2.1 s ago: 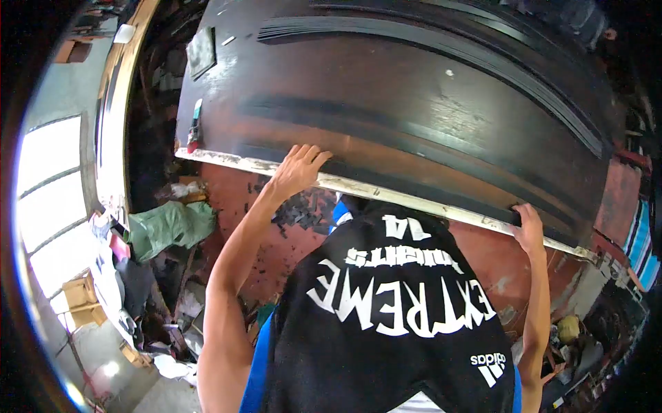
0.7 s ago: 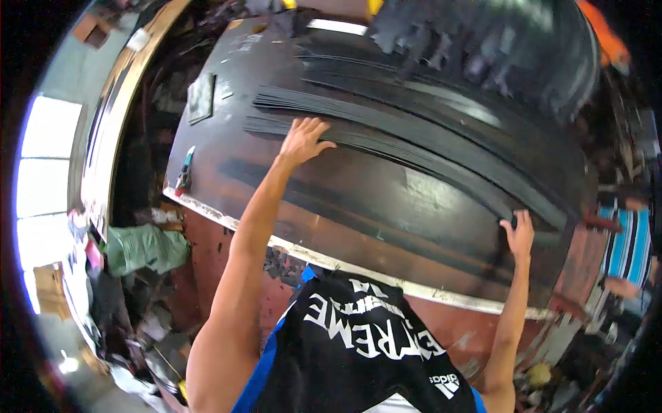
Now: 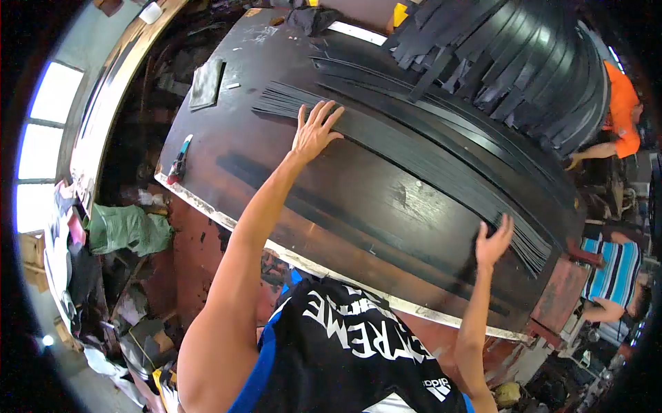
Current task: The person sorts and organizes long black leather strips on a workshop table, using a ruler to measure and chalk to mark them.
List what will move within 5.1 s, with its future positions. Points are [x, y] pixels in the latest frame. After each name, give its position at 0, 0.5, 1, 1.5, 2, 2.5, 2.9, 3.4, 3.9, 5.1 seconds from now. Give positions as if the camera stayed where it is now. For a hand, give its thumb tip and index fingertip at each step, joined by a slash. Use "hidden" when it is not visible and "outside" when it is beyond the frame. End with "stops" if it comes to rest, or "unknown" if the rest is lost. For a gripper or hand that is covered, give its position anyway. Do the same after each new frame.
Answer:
large bundle of black leather strips: [419, 158] [407, 150] [370, 131] [363, 131] [362, 131] [363, 131] stops
left hand: [343, 137]/[342, 109] [342, 140]/[346, 113] [276, 117]/[271, 89] [255, 115]/[256, 104] [259, 118]/[262, 106] [266, 119]/[268, 104] [265, 119]/[268, 105] [269, 118]/[266, 107] [270, 118]/[269, 106] [274, 118]/[272, 103]
right hand: [483, 222]/[505, 213] [352, 146]/[373, 115] [311, 128]/[331, 94] stops

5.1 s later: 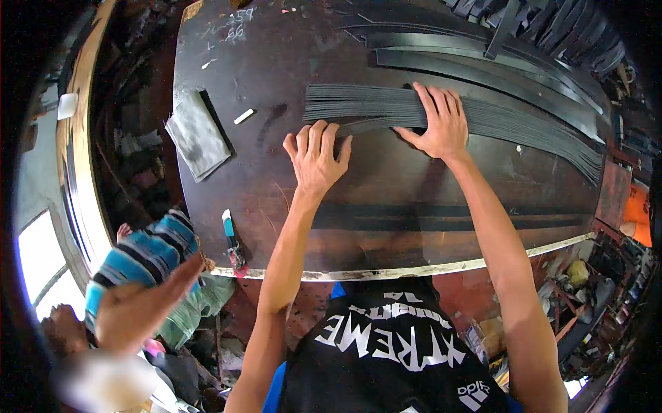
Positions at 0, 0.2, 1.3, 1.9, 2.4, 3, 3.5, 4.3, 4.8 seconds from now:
left hand: [345, 137]/[336, 120] [346, 136]/[338, 114] [353, 130]/[343, 113] [353, 126]/[343, 110] unknown

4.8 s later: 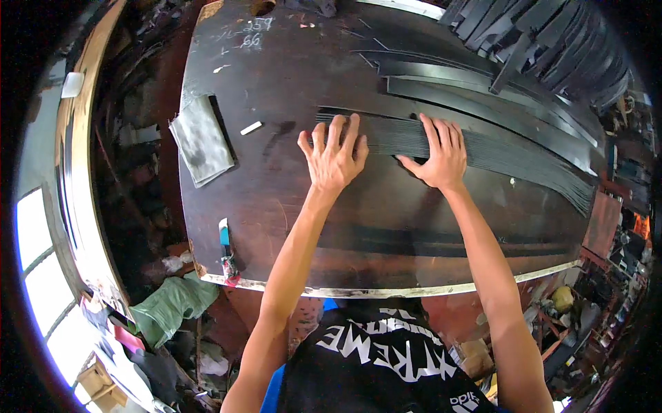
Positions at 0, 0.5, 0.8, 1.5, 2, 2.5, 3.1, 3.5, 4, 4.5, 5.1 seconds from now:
large bundle of black leather strips: [471, 149] [472, 150] [469, 147] [488, 138] [500, 147] [483, 147] stops
white chalk stick: [250, 128] [250, 128] [250, 128] [250, 128] [250, 128] [250, 128] [252, 127] [253, 126] [228, 82] [226, 71] [229, 70]
left hand: [360, 136]/[355, 116] [360, 135]/[354, 113] [360, 135]/[357, 109] [364, 134]/[358, 103] [368, 137]/[356, 105] [366, 141]/[358, 105] [258, 101]/[250, 76] [244, 129]/[239, 116] [225, 87]/[220, 81] [222, 76]/[216, 76] [223, 75]/[217, 74]
right hand: [402, 155]/[423, 115] [402, 154]/[425, 115] [401, 156]/[425, 116] [401, 159]/[417, 116] [390, 191]/[411, 159] [415, 230]/[438, 214] [396, 224]/[403, 213] [368, 136]/[378, 138] [275, 50]/[294, 58] [249, 51]/[262, 34] [239, 63]/[244, 28]

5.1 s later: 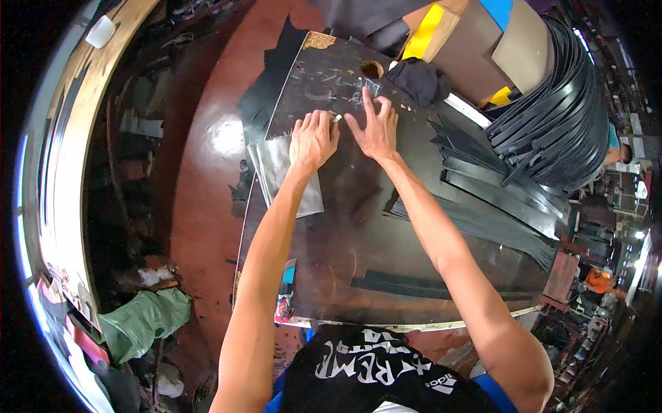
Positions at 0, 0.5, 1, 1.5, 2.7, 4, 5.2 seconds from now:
white chalk stick: [337, 119] [331, 115] [333, 116] [333, 117] [332, 116] [333, 116] [354, 102]
left hand: [335, 123]/[329, 119] [331, 121]/[325, 117] [332, 123]/[325, 118] [332, 123]/[324, 118] [331, 123]/[324, 118] [332, 122]/[328, 117] [350, 105]/[350, 99]
right hand: [347, 117]/[366, 88] [349, 116]/[370, 88] [348, 116]/[366, 89] [346, 122]/[355, 99] [356, 110]/[358, 95] [356, 124]/[354, 109] [384, 120]/[387, 110]

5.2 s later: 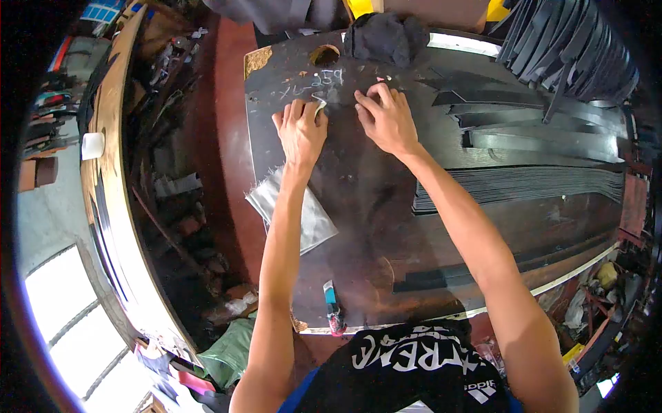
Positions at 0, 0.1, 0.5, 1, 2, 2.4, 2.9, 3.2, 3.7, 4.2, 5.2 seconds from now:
white chalk stick: [320, 105] [316, 109] [311, 98] [325, 95] [330, 97] [323, 145] [325, 156] stops
left hand: [317, 111]/[313, 105] [315, 113]/[311, 107] [312, 101]/[309, 94] [324, 99]/[322, 91] [327, 102]/[325, 94] [323, 145]/[318, 138] [357, 231]/[348, 216] [416, 259]/[404, 235] [444, 187]/[417, 157] [507, 207]/[517, 183] [531, 160]/[533, 143]
right hand: [360, 109]/[358, 96] [360, 109]/[358, 96] [360, 109]/[360, 96] [361, 108]/[362, 95] [361, 106]/[362, 95] [361, 105]/[361, 95] [571, 243]/[566, 242] [535, 318]/[535, 313] [562, 287]/[562, 282] [595, 199]/[606, 176] [598, 169]/[596, 156]

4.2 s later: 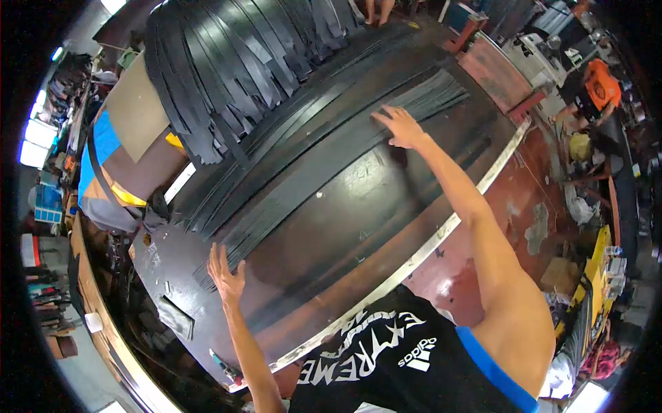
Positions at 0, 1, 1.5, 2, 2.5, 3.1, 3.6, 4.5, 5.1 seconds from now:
large bundle of black leather strips: [321, 165] [321, 165] [321, 165] [329, 174] [331, 162] [317, 161] [311, 148] [379, 107] [379, 107]
narrow stack of black leather strips: [316, 141] [307, 159] [290, 171] [319, 157] hidden hidden hidden hidden hidden
left hand: [233, 260]/[217, 246] [259, 203]/[251, 192] [236, 226]/[228, 215] [236, 231]/[226, 220] [253, 254]/[223, 227] [259, 229]/[236, 200] [253, 215]/[232, 184] [259, 210]/[241, 186] [404, 271]/[403, 258]
right hand: [392, 142]/[373, 114] [364, 118]/[353, 110] [361, 133]/[344, 115] [413, 135]/[373, 102] [420, 115]/[389, 86] [419, 92]/[391, 69] [416, 83]/[386, 59] [485, 180]/[498, 167] [418, 374]/[423, 373]

